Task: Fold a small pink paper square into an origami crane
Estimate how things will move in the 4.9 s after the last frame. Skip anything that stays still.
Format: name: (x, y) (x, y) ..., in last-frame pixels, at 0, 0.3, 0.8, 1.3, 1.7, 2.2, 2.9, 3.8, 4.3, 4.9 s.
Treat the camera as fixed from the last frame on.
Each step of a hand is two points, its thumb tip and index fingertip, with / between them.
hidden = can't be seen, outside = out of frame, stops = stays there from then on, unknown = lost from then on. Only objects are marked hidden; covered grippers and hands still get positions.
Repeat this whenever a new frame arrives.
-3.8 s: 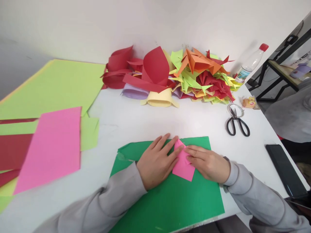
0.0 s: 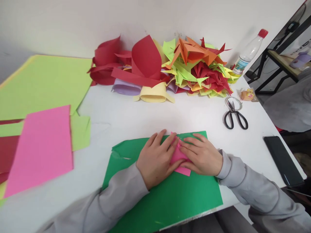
small pink origami paper: (180, 155) (181, 155) (181, 155) (181, 156) (182, 157) (175, 169) (175, 182) (174, 185) (173, 186) (175, 189)
left hand: (183, 158)/(179, 140) (184, 158)/(178, 140) (183, 158)/(177, 138) (184, 158)/(179, 138) (184, 160)/(183, 137) (186, 170)/(182, 170) (189, 177)/(176, 183) (194, 172)/(179, 176) (192, 171)/(185, 177) (194, 176)/(181, 181)
right hand: (179, 165)/(178, 148) (186, 167)/(188, 158) (192, 170)/(196, 167) (186, 156)/(187, 146) (182, 153)/(186, 151) (176, 165)/(188, 160) (179, 163)/(190, 161) (182, 151)/(192, 158) (181, 158)/(188, 159) (183, 154)/(195, 161)

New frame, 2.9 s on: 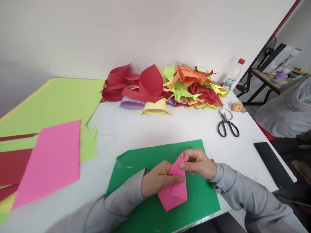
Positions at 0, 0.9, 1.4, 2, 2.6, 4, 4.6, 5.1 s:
small pink origami paper: (174, 186) (174, 188) (173, 189) (174, 192) (174, 176) (181, 157) stops
left hand: (187, 180)/(175, 188) (191, 174)/(178, 182) (189, 174)/(184, 182) (191, 178)/(180, 186) (181, 159)/(180, 168) (175, 163)/(179, 168) (175, 165)/(177, 170) (170, 161)/(171, 166)
right hand: (178, 166)/(188, 167) (181, 155)/(189, 163) (180, 162)/(186, 165) (181, 158)/(192, 166) (180, 160)/(184, 163) (184, 166)/(180, 168) (184, 170)/(182, 171) (189, 164)/(185, 164)

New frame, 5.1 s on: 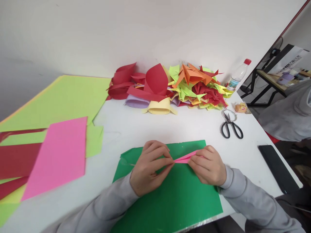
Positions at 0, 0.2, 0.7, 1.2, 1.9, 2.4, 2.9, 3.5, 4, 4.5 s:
left hand: (173, 160)/(174, 166) (173, 159)/(174, 165) (173, 159)/(173, 163) (170, 157)/(175, 161) (171, 156)/(174, 156) (171, 156)/(173, 160) (176, 162)/(178, 166) (172, 164)/(175, 168) (175, 162)/(177, 164) (176, 170)/(181, 174)
right hand: (192, 164)/(188, 164) (192, 163)/(189, 163) (193, 161)/(188, 160) (195, 158)/(189, 159) (195, 157)/(190, 158) (194, 159)/(189, 158) (188, 165)/(184, 165) (189, 164)/(190, 166) (192, 162)/(190, 165) (186, 175)/(185, 176)

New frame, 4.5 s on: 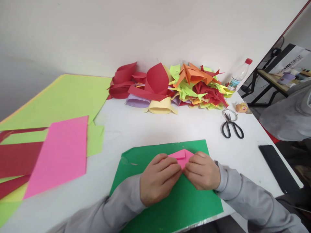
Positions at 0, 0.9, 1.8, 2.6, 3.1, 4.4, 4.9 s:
small pink origami paper: (182, 158) (186, 155) (182, 162) (186, 163) (184, 164) (183, 174) (182, 175)
left hand: (177, 170)/(182, 173) (169, 158)/(168, 161) (174, 151)/(172, 162) (173, 151)/(170, 147) (183, 163)/(177, 164) (177, 159)/(176, 165) (174, 159)/(173, 164)
right hand: (186, 174)/(186, 176) (200, 160)/(195, 161) (188, 158)/(191, 158) (195, 166)/(197, 166) (187, 158)/(188, 149) (184, 159)/(189, 161) (188, 159)/(191, 162)

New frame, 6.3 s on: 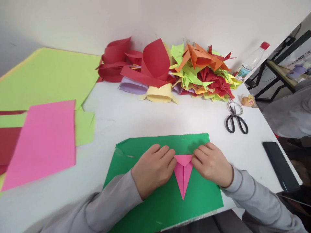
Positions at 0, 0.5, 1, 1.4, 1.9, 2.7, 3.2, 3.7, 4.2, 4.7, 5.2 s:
small pink origami paper: (183, 172) (184, 164) (185, 167) (184, 167) (185, 168) (184, 166) (186, 165) (187, 166) (185, 170) (184, 167) (175, 164)
left hand: (174, 157)/(169, 167) (181, 148)/(179, 148) (182, 150)/(182, 153) (180, 150)/(185, 150) (179, 162)/(175, 166) (189, 182)/(183, 164) (187, 182)/(184, 162) (189, 182)/(187, 162) (187, 166)/(183, 151) (180, 154)/(182, 157) (175, 155)/(172, 161)
right hand: (193, 157)/(197, 165) (182, 149)/(191, 150) (181, 152)/(192, 149) (186, 149)/(193, 152) (191, 157)/(196, 163) (189, 159)/(188, 158) (201, 150)/(198, 153) (191, 156)/(192, 160) (186, 157)/(190, 156) (183, 159)/(184, 149) (177, 158)/(179, 161)

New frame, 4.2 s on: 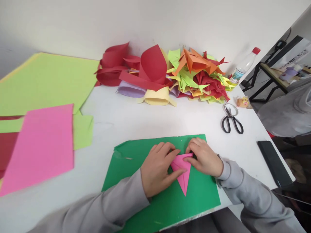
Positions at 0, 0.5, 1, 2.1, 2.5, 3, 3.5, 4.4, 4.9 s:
small pink origami paper: (183, 170) (182, 167) (173, 163) (180, 162) (178, 164) (179, 170) (181, 173) (175, 166) (177, 169)
left hand: (185, 166)/(181, 152) (177, 155)/(179, 158) (172, 155)/(169, 162) (174, 158)/(172, 158) (170, 151)/(168, 163) (173, 156)/(168, 167) (176, 160)/(171, 166) (173, 155)/(168, 164) (174, 158)/(171, 166)
right hand: (184, 158)/(187, 156) (180, 159)/(181, 150) (175, 158)/(176, 161) (181, 151)/(182, 161) (179, 153)/(184, 164) (177, 160)/(176, 167) (176, 164)/(178, 171) (185, 146)/(190, 161) (186, 150)/(198, 162)

